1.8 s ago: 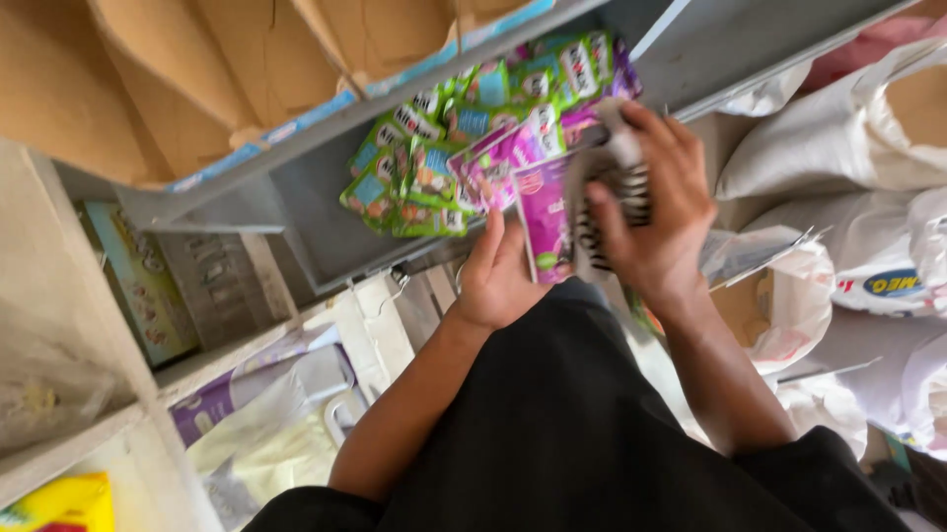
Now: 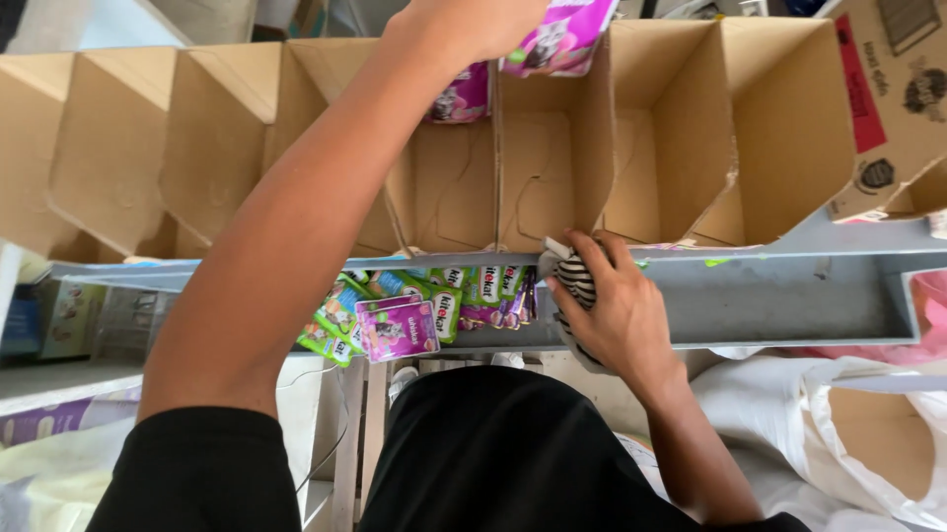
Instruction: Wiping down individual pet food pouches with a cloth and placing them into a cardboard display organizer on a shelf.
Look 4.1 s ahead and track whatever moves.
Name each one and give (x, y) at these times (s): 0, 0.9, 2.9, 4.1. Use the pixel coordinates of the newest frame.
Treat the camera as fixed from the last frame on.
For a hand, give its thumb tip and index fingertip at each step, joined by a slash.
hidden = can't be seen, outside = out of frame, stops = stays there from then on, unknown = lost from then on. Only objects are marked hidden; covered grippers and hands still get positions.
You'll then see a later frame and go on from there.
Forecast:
purple Whiskas pouch: (562, 27) (541, 68) hidden hidden
purple Whiskas pouch: (402, 330) (402, 330) (402, 330) (432, 288)
grey striped cloth: (571, 293) (576, 297) (601, 295) (462, 454)
left hand: outside/(519, 12) (527, 41)/(522, 30) (509, 268)/(505, 256) (417, 301)/(408, 255)
right hand: (555, 281)/(576, 234) (559, 287)/(574, 243) (583, 287)/(607, 241) (479, 433)/(475, 412)

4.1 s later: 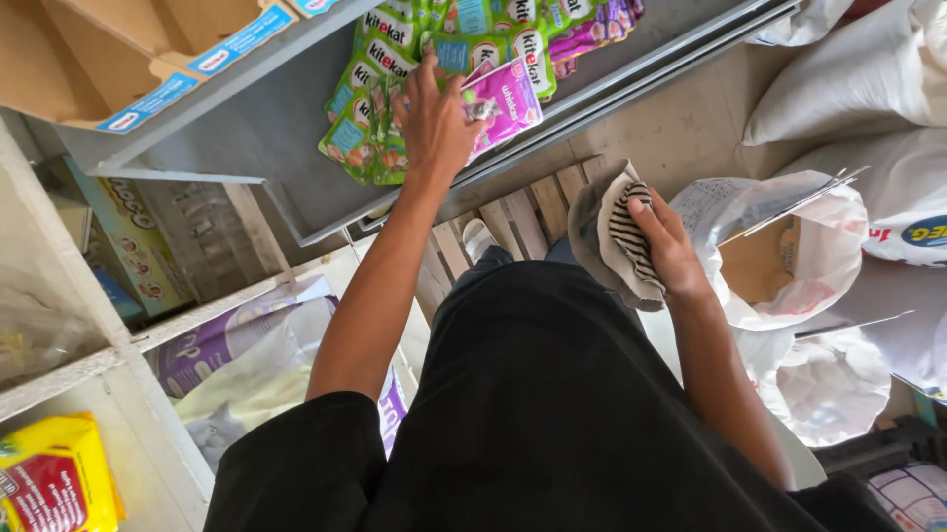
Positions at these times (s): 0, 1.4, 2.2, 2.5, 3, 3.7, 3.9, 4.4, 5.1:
purple Whiskas pouch: (497, 106) (790, 137) (764, 187) (725, 182) (698, 190) (747, 224) (768, 242) (848, 256) (830, 257)
grey striped cloth: (621, 233) (833, 149) (827, 171) (771, 176) (756, 170) (812, 216) (835, 232) (869, 252) (918, 253)
left hand: (488, 127)/(458, 77) (723, 140)/(775, 146) (710, 137)/(785, 169) (673, 136)/(755, 167) (638, 130)/(730, 162) (682, 156)/(775, 221) (712, 164)/(799, 223) (751, 178)/(844, 244) (772, 175)/(868, 251)
right hand: (635, 201)/(615, 191) (799, 188)/(880, 107) (769, 189)/(845, 124) (730, 190)/(808, 122) (697, 204)/(764, 131) (753, 230)/(844, 172) (756, 249)/(842, 190) (787, 269)/(882, 209) (837, 263)/outside

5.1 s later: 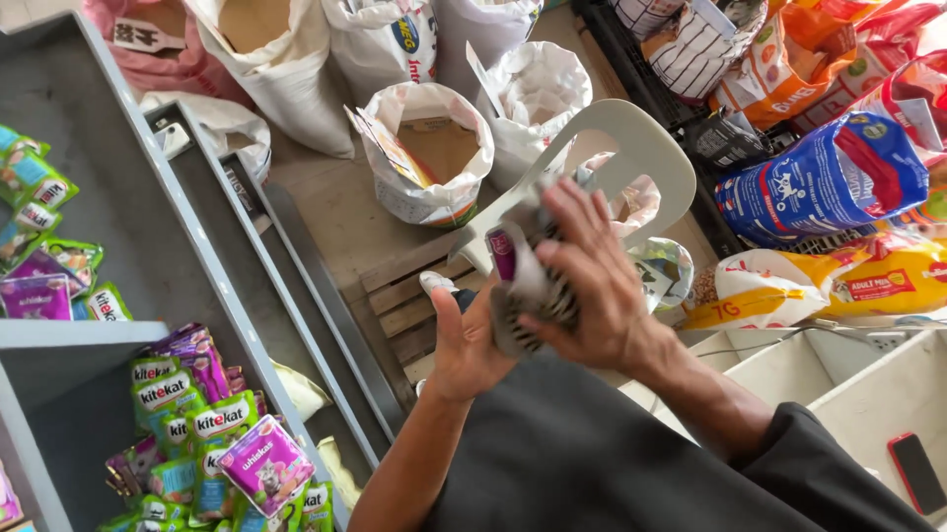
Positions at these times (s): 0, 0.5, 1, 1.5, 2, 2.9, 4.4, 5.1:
purple Whiskas pouch: (521, 266) (522, 265) (501, 243) (503, 250) (488, 291) hidden (386, 200) (348, 309)
grey striped cloth: (536, 281) (532, 272) (507, 289) (494, 305) (501, 300) (477, 345) (405, 190) (371, 340)
left hand: (430, 291)/(529, 251) (433, 294)/(530, 259) (412, 307)/(497, 251) (417, 310)/(490, 261) (414, 328)/(487, 274) (417, 360)/(486, 313) (328, 256)/(371, 186) (315, 397)/(334, 308)
right hand: (516, 322)/(534, 253) (510, 325)/(505, 258) (501, 342)/(480, 272) (492, 350)/(472, 281) (488, 343)/(477, 271) (475, 382)/(457, 319) (418, 235)/(373, 183) (405, 370)/(335, 346)

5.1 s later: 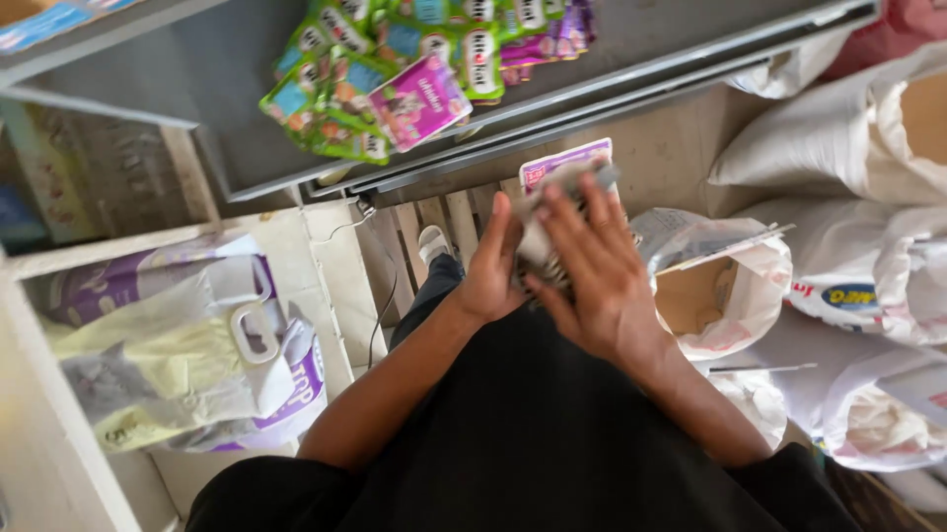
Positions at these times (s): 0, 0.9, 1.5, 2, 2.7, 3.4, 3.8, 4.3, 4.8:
purple Whiskas pouch: (571, 199) (265, 173) (231, 158) (197, 167) (231, 155) (189, 154) (182, 162) (188, 160) (186, 150)
grey striped cloth: (562, 229) (253, 220) (200, 204) (181, 177) (188, 213) (184, 216) (193, 191) (194, 197) (186, 210)
left hand: (491, 197)/(567, 187) (200, 171)/(266, 147) (161, 174)/(232, 148) (125, 176)/(213, 141) (192, 169)/(244, 146) (149, 171)/(203, 143) (142, 171)/(197, 140) (143, 167)/(196, 139) (146, 163)/(204, 140)
right hand: (540, 265)/(552, 201) (263, 256)/(233, 189) (208, 237)/(176, 168) (192, 222)/(145, 149) (203, 265)/(156, 199) (204, 279)/(146, 221) (210, 257)/(163, 196) (213, 246)/(165, 180) (206, 271)/(152, 210)

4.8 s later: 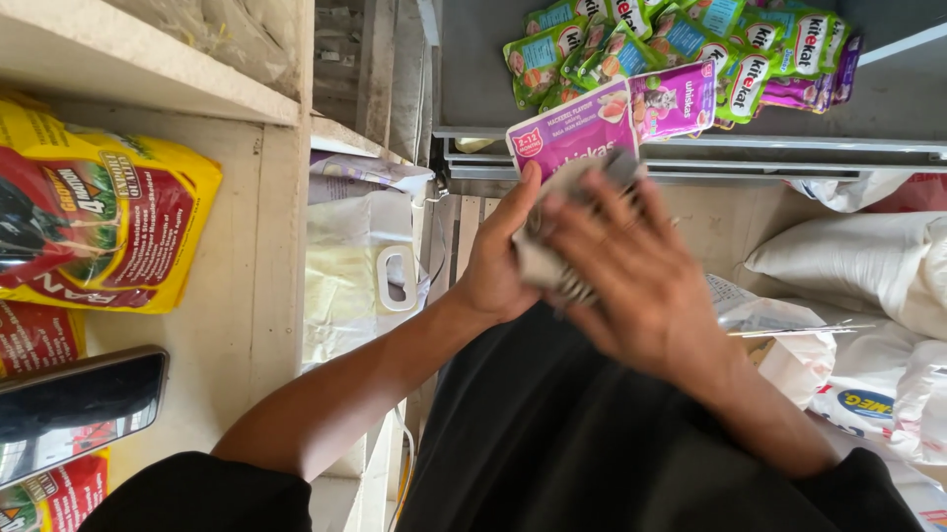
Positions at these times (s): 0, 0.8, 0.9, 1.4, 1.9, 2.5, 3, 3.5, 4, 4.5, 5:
purple Whiskas pouch: (580, 168) (566, 158) (562, 163) (557, 149) (545, 142) (543, 148) (549, 148) (541, 145) (559, 161) (612, 195) (588, 212)
grey striped cloth: (577, 233) (584, 230) (570, 268) (605, 242) (583, 248) (592, 247) (567, 268) (590, 236) (693, 196) (591, 232) (605, 205)
left hand: (526, 166)/(596, 162) (514, 159)/(576, 153) (510, 155)/(575, 153) (497, 143)/(575, 135) (482, 138)/(564, 120) (481, 140)/(564, 120) (482, 141)/(562, 119) (481, 143)/(558, 124) (486, 146)/(567, 122) (503, 190)/(601, 181) (486, 185)/(595, 174)
right hand: (550, 295)/(549, 226) (559, 283)/(566, 211) (555, 317)/(546, 251) (575, 287)/(593, 216) (558, 304)/(560, 234) (569, 295)/(571, 226) (558, 314)/(557, 240) (565, 288)/(574, 214) (658, 226)/(685, 160) (551, 271)/(569, 207) (560, 251)/(585, 182)

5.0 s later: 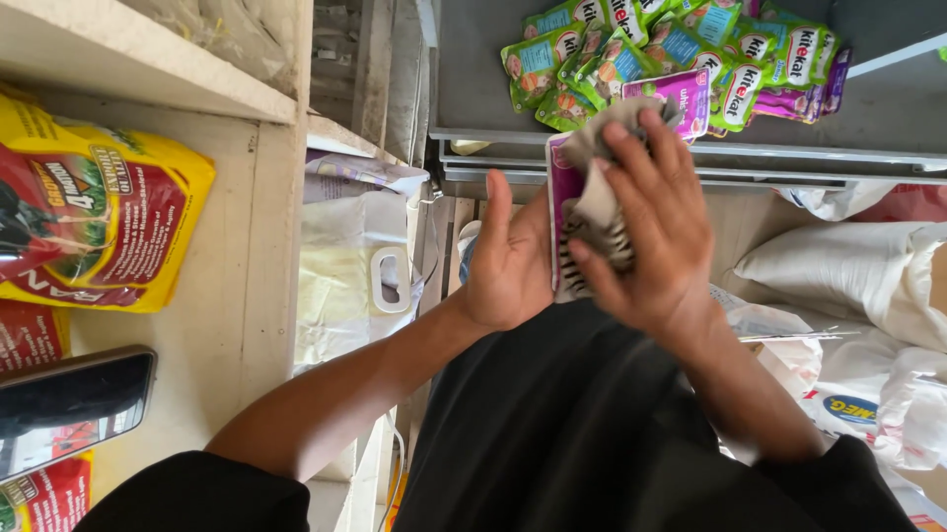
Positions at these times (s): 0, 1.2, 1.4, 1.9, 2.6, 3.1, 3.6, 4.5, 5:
purple Whiskas pouch: (592, 207) (609, 176) (609, 198) (599, 181) (611, 183) (594, 191) (577, 187) (592, 195) (589, 198)
grey striped cloth: (610, 199) (679, 205) (680, 215) (798, 239) (588, 227) (601, 203) (592, 195) (599, 207) (597, 219)
left hand: (488, 178)/(599, 169) (536, 169)/(554, 116) (553, 159)/(601, 151) (544, 162)/(582, 168) (508, 166)/(609, 174) (492, 163)/(602, 163) (470, 158)/(591, 152) (498, 167)/(604, 170) (494, 167)/(599, 161)
right hand: (563, 246)/(590, 175) (635, 211)/(642, 191) (643, 208)/(650, 196) (888, 304)/(863, 219) (550, 266)/(574, 194) (568, 235)/(607, 159) (554, 250)/(571, 168) (569, 244)/(589, 162) (559, 266)/(573, 186)

